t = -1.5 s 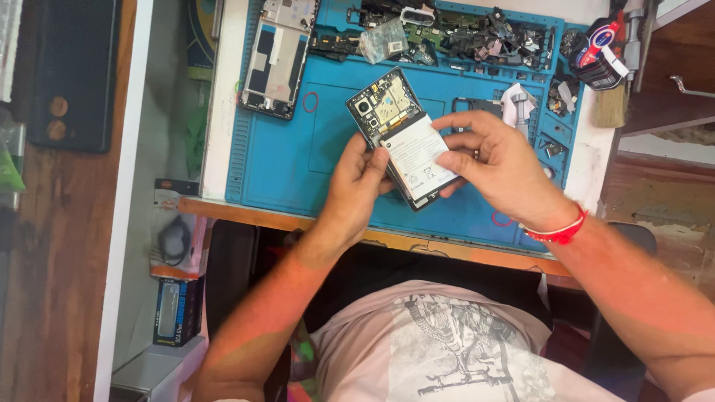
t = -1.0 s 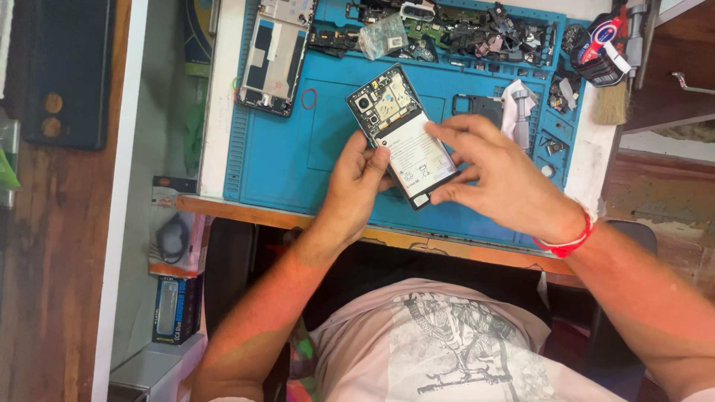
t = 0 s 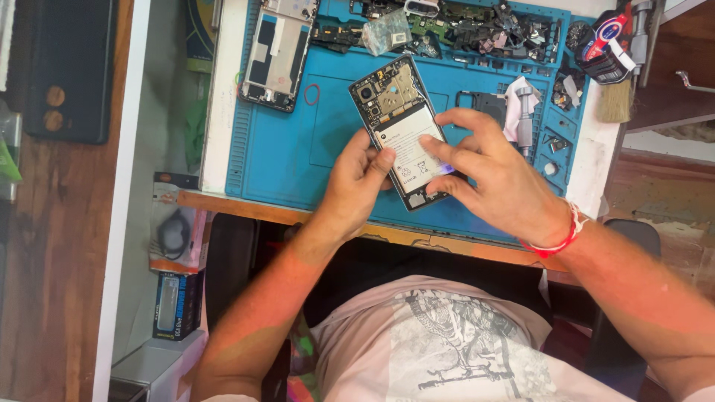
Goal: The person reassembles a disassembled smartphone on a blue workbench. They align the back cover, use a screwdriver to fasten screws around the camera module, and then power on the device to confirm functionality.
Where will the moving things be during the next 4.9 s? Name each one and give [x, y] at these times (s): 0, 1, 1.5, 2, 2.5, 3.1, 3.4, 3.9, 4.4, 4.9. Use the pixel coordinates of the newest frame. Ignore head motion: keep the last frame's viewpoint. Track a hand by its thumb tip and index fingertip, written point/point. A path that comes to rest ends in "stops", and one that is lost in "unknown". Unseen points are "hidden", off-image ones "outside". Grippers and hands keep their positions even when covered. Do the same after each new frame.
opened blue smartphone: [400, 133] [408, 136] [409, 134] [406, 129] [415, 140] [417, 149] [420, 149] [427, 153] [432, 158] [417, 159]
white phone battery: [410, 151] [413, 151] [412, 148] [404, 143] [408, 156] [422, 171] [424, 171] [432, 175] [437, 180] [424, 180]
left hand: [390, 148]/[396, 132] [398, 154]/[399, 133] [412, 166]/[397, 128] [400, 156]/[410, 127] [398, 163]/[425, 140] [398, 153]/[410, 140] [401, 157]/[411, 145] [417, 166]/[418, 156] [422, 173]/[425, 151] [397, 153]/[401, 135]
right hand: [429, 191]/[425, 143] [431, 164]/[438, 119] [430, 165]/[442, 166] [435, 175]/[421, 163] [425, 195]/[423, 178] [440, 157]/[435, 158] [441, 151]/[443, 146] [456, 135]/[460, 147] [453, 140]/[462, 150] [441, 148]/[447, 145]

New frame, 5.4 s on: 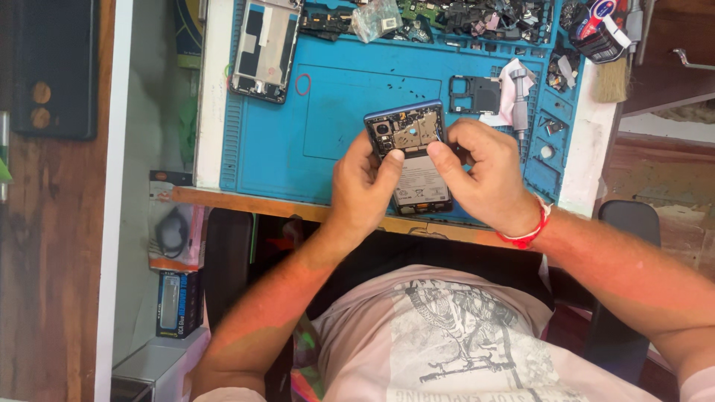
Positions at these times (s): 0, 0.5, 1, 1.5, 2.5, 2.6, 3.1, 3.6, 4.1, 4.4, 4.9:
opened blue smartphone: [412, 159] [413, 157] [418, 156] [410, 153] [406, 152] [405, 152] [399, 157] [396, 139] [415, 129] [415, 163] [424, 174]
white phone battery: [419, 179] [420, 177] [421, 178] [416, 174] [412, 173] [412, 173] [405, 178] [406, 160] [427, 148] [432, 167] [437, 171]
left hand: [399, 152]/[399, 132] [400, 149]/[404, 132] [403, 153]/[402, 137] [399, 143]/[402, 123] [381, 139]/[393, 128] [381, 139]/[392, 126] [391, 139]/[386, 121] [390, 136]/[382, 111] [401, 149]/[381, 106] [411, 186]/[386, 133] [414, 195]/[386, 162]
right hand: [433, 146]/[451, 152] [429, 145]/[449, 150] [422, 148]/[440, 136] [423, 155]/[431, 136] [422, 174]/[418, 116] [421, 175]/[420, 114] [414, 180]/[408, 118] [422, 154]/[428, 95] [411, 183]/[415, 105] [423, 202]/[397, 139] [425, 204]/[398, 157]

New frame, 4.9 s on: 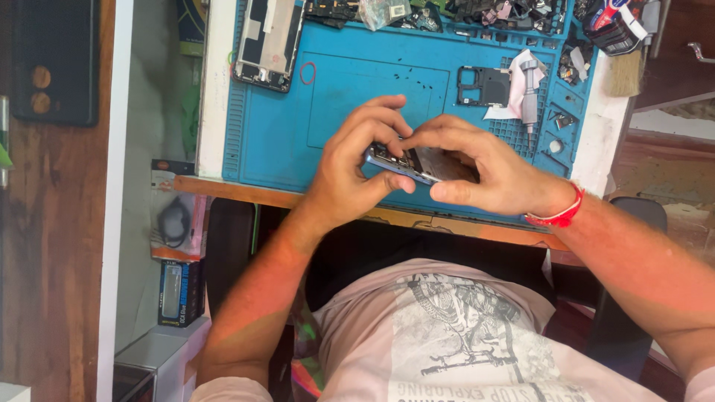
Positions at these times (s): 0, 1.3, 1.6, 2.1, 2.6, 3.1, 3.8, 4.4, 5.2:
opened blue smartphone: [430, 168] [444, 171] [444, 171] [444, 172] [443, 171] [445, 171] [444, 172] [444, 171] [437, 139]
left hand: [419, 189]/[392, 154] [415, 166]/[400, 145] [415, 163]/[401, 145] [417, 162]/[401, 146] [417, 161]/[400, 147] [419, 162]/[401, 147] [419, 162]/[401, 147] [419, 163]/[401, 147] [383, 126]/[383, 112]
right hand: [431, 198]/[404, 150] [436, 173]/[412, 154] [437, 171]/[412, 156] [437, 169]/[412, 157] [438, 169]/[412, 157] [438, 168]/[413, 158] [437, 169]/[413, 157] [437, 168]/[413, 159] [476, 137]/[418, 137]

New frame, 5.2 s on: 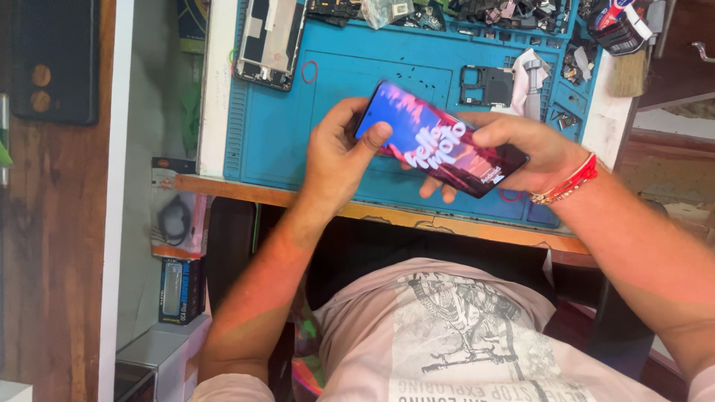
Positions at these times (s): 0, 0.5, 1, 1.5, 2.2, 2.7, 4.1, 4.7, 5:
opened blue smartphone: [440, 138] [445, 127] [387, 115] [330, 93] [360, 115] [361, 116] [360, 117] [366, 122] [377, 130]
white phone battery: hidden hidden [396, 133] [335, 114] [355, 137] [356, 138] [355, 136] [359, 141] [366, 147]
black motherboard cover: [486, 85] [486, 85] [486, 85] [486, 85] [492, 73] [507, 69] [582, 28] [571, 27] [573, 25]
white cleaning cloth: [523, 82] [523, 82] [523, 82] [523, 82] [517, 91] [515, 94] [529, 53] [515, 59] [515, 59]
left hand: [386, 125]/[385, 111] [392, 127]/[386, 105] [367, 115]/[378, 104] [307, 87]/[314, 70] [337, 100]/[347, 91] [338, 102]/[348, 93] [340, 103]/[348, 90] [344, 105]/[347, 91] [372, 95]/[366, 91]
right hand: [480, 136]/[420, 136] [490, 119]/[429, 133] [421, 164]/[416, 118] [488, 121]/[487, 62] [493, 94]/[495, 49] [506, 79]/[515, 66] outside [575, 9]/[580, 1] [567, 13]/[569, 16]

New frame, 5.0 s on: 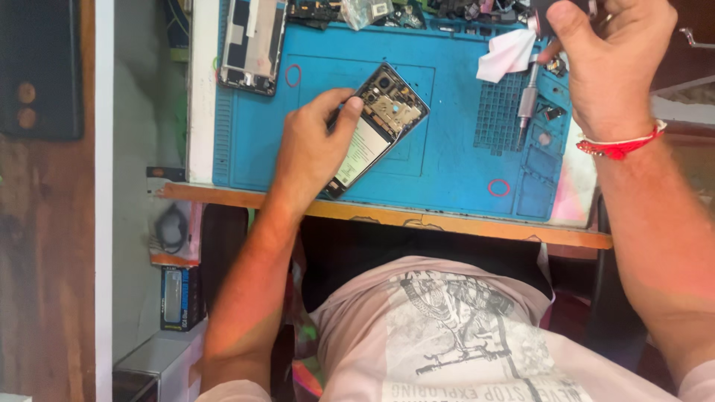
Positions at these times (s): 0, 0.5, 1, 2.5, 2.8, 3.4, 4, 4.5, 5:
opened blue smartphone: [366, 132] [376, 145] [387, 142] [385, 134] stops
white phone battery: [356, 148] [373, 157] [379, 148] [374, 133] stops
black motherboard cover: [553, 16] [535, 45] [436, 133] [426, 125] [426, 126] [428, 120] stops
left hand: [358, 97]/[354, 93] [393, 120]/[388, 111] [390, 137]/[389, 111] [420, 160]/[413, 125] [420, 159]/[413, 125] [417, 151]/[413, 121] [413, 152]/[427, 123] stops
right hand: [552, 2]/[555, 5] [547, 62]/[538, 31] [457, 154]/[449, 127] [451, 161]/[443, 131] [452, 162]/[440, 131] [451, 150]/[442, 127] [447, 149]/[446, 130] [446, 149]/[442, 111] [446, 150]/[439, 114]

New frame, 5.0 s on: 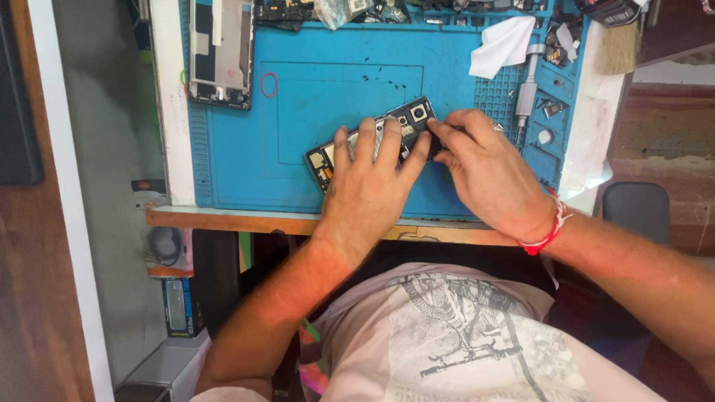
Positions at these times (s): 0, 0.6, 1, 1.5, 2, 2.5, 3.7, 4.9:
white phone battery: [361, 147] [361, 147] [361, 147] [367, 144] [368, 145] [378, 144] [378, 140] hidden
left hand: [405, 166]/[422, 131] [406, 165]/[422, 128] [401, 166]/[422, 127] [402, 162]/[422, 132] [411, 166]/[428, 132] [411, 162]/[429, 133] [418, 163]/[428, 135] [424, 159]/[415, 89]
right hand: [439, 162]/[430, 125] [440, 159]/[435, 133] [442, 160]/[440, 145] [464, 181]/[438, 152] [469, 188]/[438, 154] [466, 190]/[431, 157] [462, 177]/[447, 148] [443, 159]/[451, 145]

